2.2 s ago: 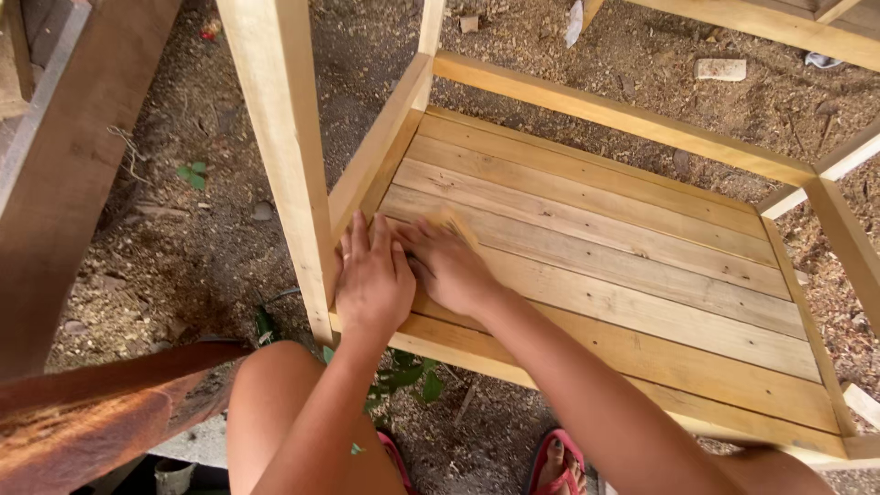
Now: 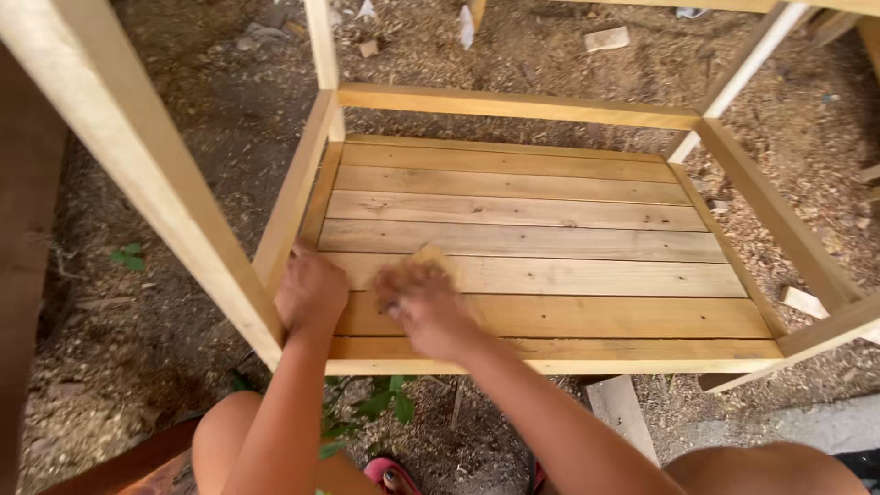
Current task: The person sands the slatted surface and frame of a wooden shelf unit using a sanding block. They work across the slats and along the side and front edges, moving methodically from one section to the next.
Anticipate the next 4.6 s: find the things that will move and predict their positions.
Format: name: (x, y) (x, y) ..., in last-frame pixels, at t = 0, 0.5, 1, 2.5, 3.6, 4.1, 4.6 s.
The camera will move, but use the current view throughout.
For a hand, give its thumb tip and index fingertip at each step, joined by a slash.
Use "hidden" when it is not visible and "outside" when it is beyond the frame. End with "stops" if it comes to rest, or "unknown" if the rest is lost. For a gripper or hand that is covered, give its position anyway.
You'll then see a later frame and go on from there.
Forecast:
folded sandpaper pad, tan and black: (424, 267) (506, 305) (494, 339) (352, 334) (479, 344) (661, 379) (674, 368)
left hand: (321, 264)/(290, 245) (470, 250)/(482, 235) (416, 285)/(415, 259) (284, 268)/(256, 254) (376, 266)/(378, 250) (554, 317)/(549, 275) (539, 317)/(535, 280)
right hand: (418, 308)/(409, 298) (493, 337)/(496, 332) (484, 366)/(463, 339) (352, 387)/(326, 359) (465, 386)/(441, 364) (637, 418)/(614, 390) (642, 374)/(642, 365)

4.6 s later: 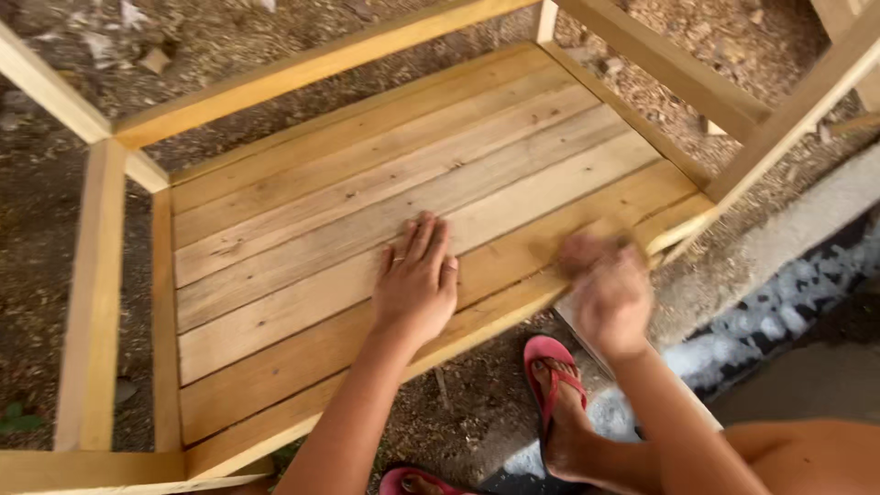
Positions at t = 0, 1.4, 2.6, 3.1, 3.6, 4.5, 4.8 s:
folded sandpaper pad, tan and black: (605, 242) (725, 200) (665, 162) (558, 207) (586, 133) (574, 92) (406, 195)
left hand: (455, 255)/(440, 217) (538, 245)/(537, 217) (464, 196)/(441, 167) (470, 199)/(446, 167) (471, 210)/(448, 179) (378, 200)/(360, 172) (342, 189)/(330, 167)
right hand: (579, 262)/(576, 254) (711, 202)/(692, 197) (595, 176)/(589, 170) (568, 201)/(574, 188) (564, 145)/(555, 144) (573, 102)/(562, 100) (412, 228)/(386, 223)

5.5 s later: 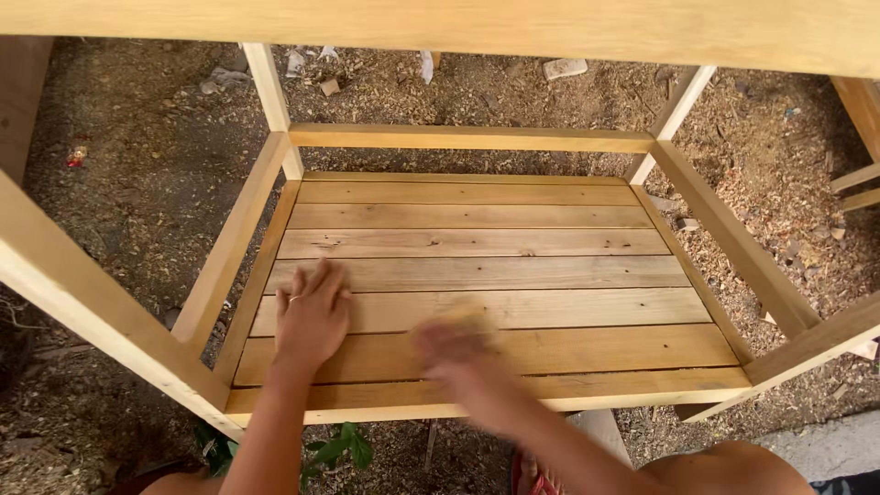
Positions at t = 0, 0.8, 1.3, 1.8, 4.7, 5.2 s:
folded sandpaper pad, tan and black: (462, 325) (527, 278) (529, 260) (512, 269) (645, 289) (560, 272)
left hand: (347, 293)/(341, 265) (388, 284)/(367, 250) (389, 284)/(367, 249) (387, 282)/(366, 251) (354, 263)/(345, 234) (369, 265)/(360, 240)
right hand: (446, 369)/(425, 372) (475, 282)/(471, 254) (489, 273)/(486, 258) (475, 288)/(469, 265) (582, 305)/(572, 276) (537, 277)/(515, 264)

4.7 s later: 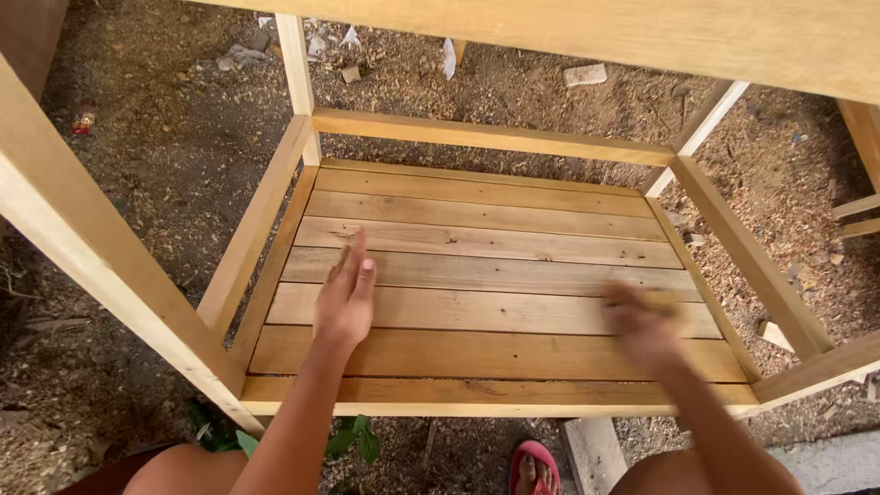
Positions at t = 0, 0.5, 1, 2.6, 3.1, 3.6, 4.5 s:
folded sandpaper pad, tan and black: (655, 302) (570, 279) (548, 260) (459, 285) (537, 286) (529, 264) (492, 267)
left hand: (370, 257)/(360, 228) (383, 260)/(374, 234) (378, 257)/(371, 234) (326, 264)/(319, 239) (412, 258)/(401, 235) (430, 260)/(412, 237) (437, 251)/(424, 232)
right hand: (591, 314)/(582, 284) (547, 283)/(525, 269) (518, 280)/(506, 263) (447, 329)/(441, 322) (523, 317)/(513, 307) (523, 284)/(518, 262) (472, 300)/(467, 298)

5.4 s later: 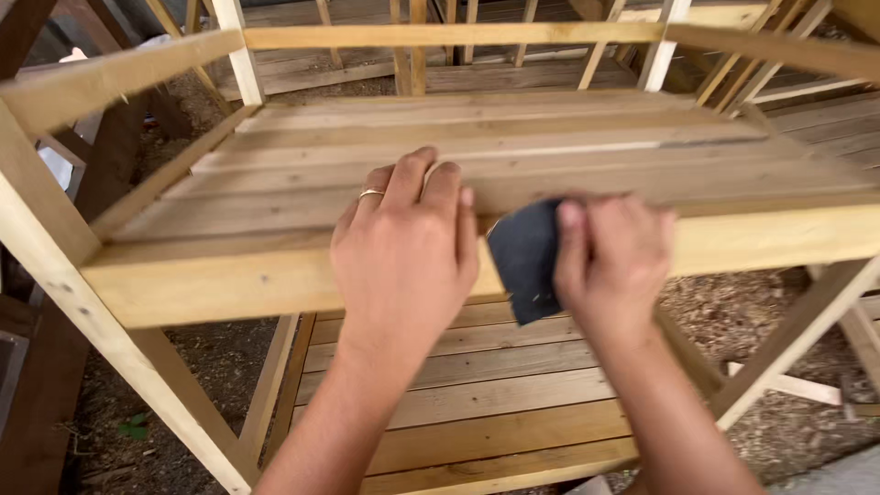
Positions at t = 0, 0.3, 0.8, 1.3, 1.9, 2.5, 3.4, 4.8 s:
folded sandpaper pad, tan and black: (529, 258) (519, 276) (517, 264) (544, 252) (711, 235) (738, 219) (480, 105) (331, 178)
left hand: (461, 202)/(446, 189) (458, 223)/(437, 184) (455, 231)/(399, 199) (437, 240)/(395, 211) (440, 250)/(408, 223) (438, 249)/(405, 218) (323, 176)/(279, 157) (291, 185)/(252, 165)
right hand: (568, 201)/(571, 205) (548, 226)/(552, 225) (541, 202)/(554, 212) (519, 280)/(519, 272) (590, 235)/(592, 205) (719, 227)/(717, 236) (495, 122)/(487, 108) (357, 171)/(362, 170)

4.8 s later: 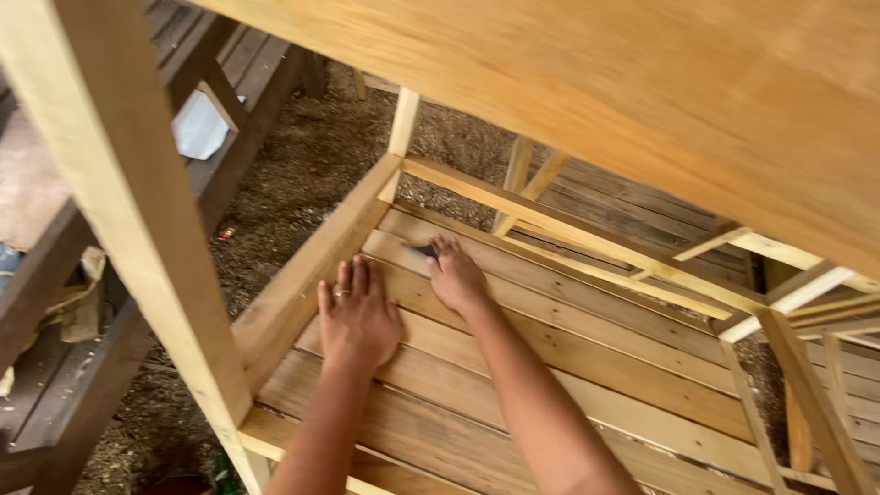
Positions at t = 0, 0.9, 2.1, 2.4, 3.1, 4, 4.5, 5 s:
folded sandpaper pad, tan and black: (425, 252) (636, 329) hidden hidden hidden (535, 286) (539, 313) (595, 310)
left hand: (391, 295)/(369, 256) (502, 337)/(477, 295) (489, 332)/(469, 292) (488, 332)/(466, 294) (491, 333)/(469, 302) (493, 335)/(472, 295) (496, 336)/(474, 294) (481, 332)/(467, 289)
right hand: (448, 259)/(453, 253) (628, 336)/(627, 330) (570, 312)/(567, 298) (661, 333)/(663, 323) (651, 351)/(654, 340) (550, 309)/(555, 304) (545, 309)/(552, 291) (590, 319)/(592, 307)

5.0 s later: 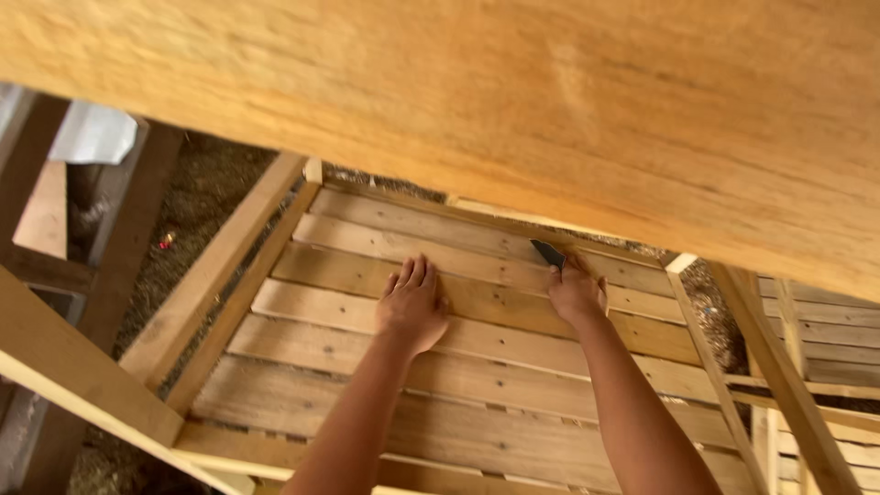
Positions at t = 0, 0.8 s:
folded sandpaper pad, tan and black: (549, 254) (495, 238)
left hand: (434, 293)/(416, 253) (350, 280)/(325, 243)
right hand: (545, 264)/(547, 251) (477, 240)/(472, 238)

